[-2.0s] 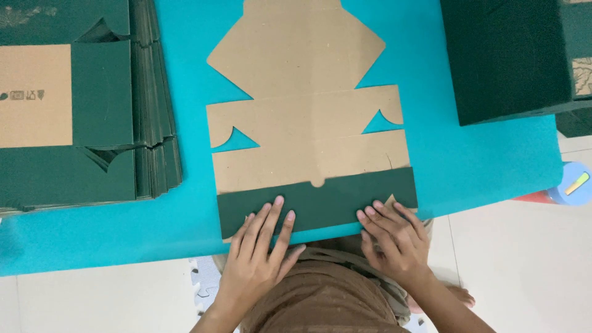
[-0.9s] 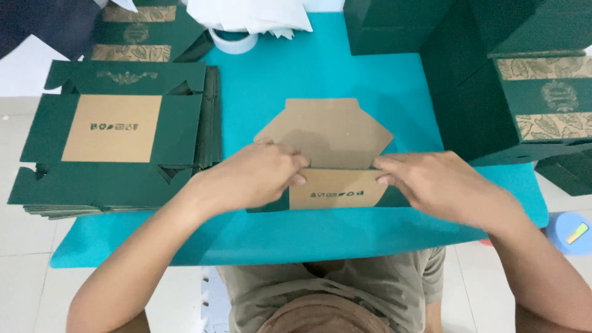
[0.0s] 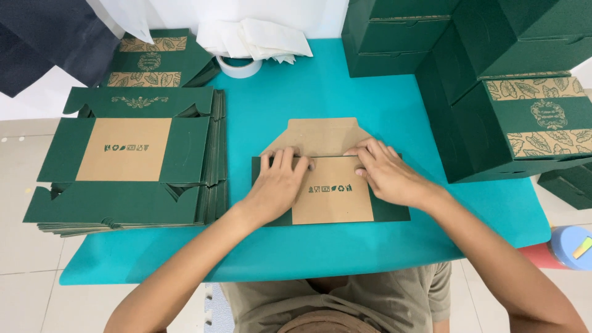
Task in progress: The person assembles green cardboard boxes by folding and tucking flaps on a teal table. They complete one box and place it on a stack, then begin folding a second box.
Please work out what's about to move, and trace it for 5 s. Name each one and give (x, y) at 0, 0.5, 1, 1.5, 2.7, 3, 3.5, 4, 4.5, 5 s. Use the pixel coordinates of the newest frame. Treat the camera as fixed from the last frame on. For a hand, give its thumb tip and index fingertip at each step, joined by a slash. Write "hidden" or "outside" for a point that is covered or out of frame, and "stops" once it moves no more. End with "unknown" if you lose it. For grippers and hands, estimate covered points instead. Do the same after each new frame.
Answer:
green and brown cardboard box blank: (329, 176) (327, 173) (327, 173) (327, 171) (320, 191) (319, 191) (318, 195) stops
left hand: (295, 176)/(304, 166) (316, 191)/(317, 165) (308, 215)/(305, 176) (322, 254)/(315, 207) (325, 188)/(305, 151) (335, 189)/(324, 145) (334, 195)/(327, 147) stops
right hand: (357, 172)/(351, 157) (332, 198)/(329, 160) (341, 220)/(333, 181) (337, 254)/(327, 215) (326, 238)/(344, 220) (315, 248)/(332, 213) (364, 220)/(373, 190) (368, 168)/(367, 128) (364, 176)/(368, 132) (358, 173)/(371, 139)

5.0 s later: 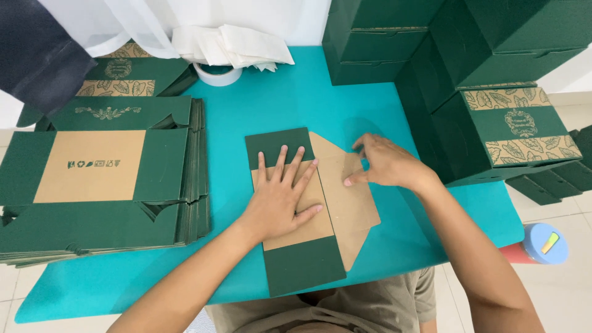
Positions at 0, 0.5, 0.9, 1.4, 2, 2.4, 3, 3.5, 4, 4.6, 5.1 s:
left hand: (322, 210)/(318, 162) (323, 210)/(318, 162) (322, 209)/(317, 162) (322, 210)/(318, 163) (322, 211)/(318, 163) (322, 210)/(319, 163) (322, 211)/(318, 162) (323, 211)/(319, 163) (322, 211)/(319, 163) (326, 209)/(321, 162) (336, 224)/(326, 217)
right hand: (347, 184)/(358, 149) (339, 178)/(361, 155) (350, 157)/(359, 141) (375, 199)/(366, 170) (357, 202)/(350, 184) (350, 199)/(352, 184) (342, 227)/(342, 172) (342, 243)/(349, 186) (352, 260)/(354, 206) (362, 252)/(363, 223) (370, 210)/(362, 201)

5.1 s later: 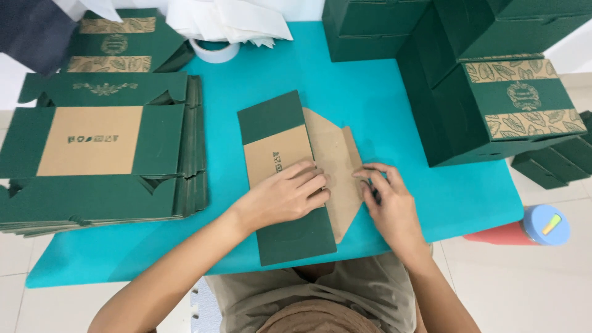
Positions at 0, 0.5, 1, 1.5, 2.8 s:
left hand: (328, 197)/(320, 191) (217, 196)/(228, 193) (318, 238)/(320, 215) (349, 247)/(343, 208) (377, 232)/(365, 194)
right hand: (364, 186)/(356, 176) (401, 173)/(394, 168) (395, 190)/(381, 179) (390, 214)/(388, 185) (395, 209)/(396, 197)

